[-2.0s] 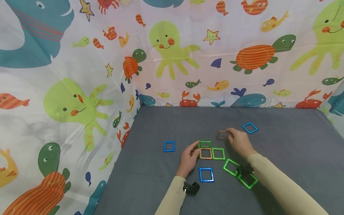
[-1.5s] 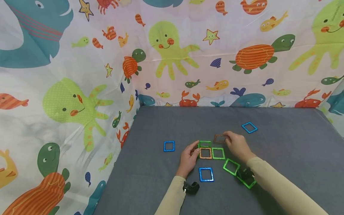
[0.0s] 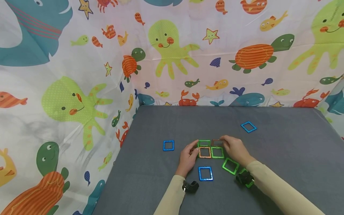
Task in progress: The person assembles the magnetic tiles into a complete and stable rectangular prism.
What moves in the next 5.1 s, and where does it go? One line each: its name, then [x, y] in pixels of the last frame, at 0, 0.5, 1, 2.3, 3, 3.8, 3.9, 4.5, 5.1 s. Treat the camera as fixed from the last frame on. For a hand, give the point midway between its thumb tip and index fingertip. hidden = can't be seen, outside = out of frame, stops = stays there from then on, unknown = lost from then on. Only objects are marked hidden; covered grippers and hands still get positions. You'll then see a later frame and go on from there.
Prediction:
right hand: [221, 140] [221, 141] [221, 141] [220, 141] [221, 140] [241, 125] [244, 125] [243, 127] [243, 129]

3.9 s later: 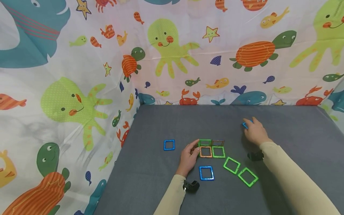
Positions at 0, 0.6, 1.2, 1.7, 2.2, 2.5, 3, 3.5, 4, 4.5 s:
blue square magnetic tile: [246, 125] [248, 124] [247, 125] [246, 133] [245, 140] [245, 147] [248, 151] [252, 151] [246, 151] [239, 149]
right hand: [245, 123] [244, 126] [244, 128] [243, 135] [242, 143] [243, 147] [246, 149] [253, 148] [248, 146] [241, 144]

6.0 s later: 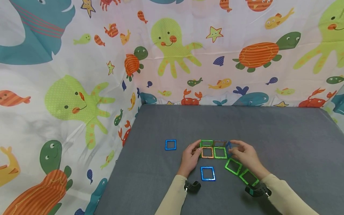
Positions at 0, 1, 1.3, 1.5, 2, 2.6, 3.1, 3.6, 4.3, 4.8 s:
right hand: [231, 145] [230, 145] [229, 145] [228, 145] [228, 144] [228, 145] [234, 147] [231, 162] [229, 167] [229, 167]

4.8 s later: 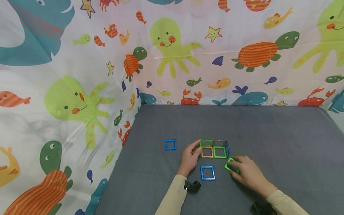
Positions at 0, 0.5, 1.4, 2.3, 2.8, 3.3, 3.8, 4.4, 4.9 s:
green square magnetic tile: [233, 166] [234, 167] [233, 159] [207, 147] stops
right hand: [229, 167] [230, 167] [230, 160] [209, 150] [206, 149] stops

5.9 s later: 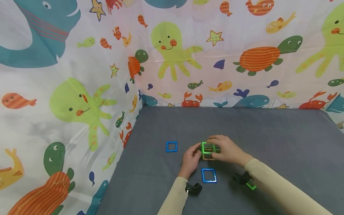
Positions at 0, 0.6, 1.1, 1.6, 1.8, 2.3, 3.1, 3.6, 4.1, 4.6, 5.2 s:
green square magnetic tile: [250, 182] [250, 182] [250, 182] [247, 182] [247, 182] [247, 182] [248, 181] [249, 170] [240, 154] [230, 150] [221, 149]
right hand: [210, 147] [240, 158] [244, 173] [242, 181] [242, 182] [242, 182] [244, 179] [244, 170] [236, 154] [226, 152] [220, 152]

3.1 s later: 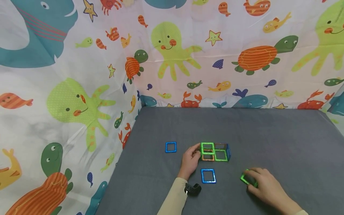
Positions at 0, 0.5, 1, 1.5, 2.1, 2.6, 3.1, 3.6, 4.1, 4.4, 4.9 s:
green square magnetic tile: [250, 179] [251, 168] [242, 152] [231, 149] [222, 148] stops
left hand: [201, 146] [201, 146] [201, 147] [201, 147] [201, 147] [201, 147] [201, 147] [203, 147] [202, 147] [202, 145] [223, 148]
right hand: [246, 178] [246, 168] [238, 152] [228, 151] [221, 151] [221, 152] [221, 152] [221, 151] [230, 150] [232, 155] [229, 152]

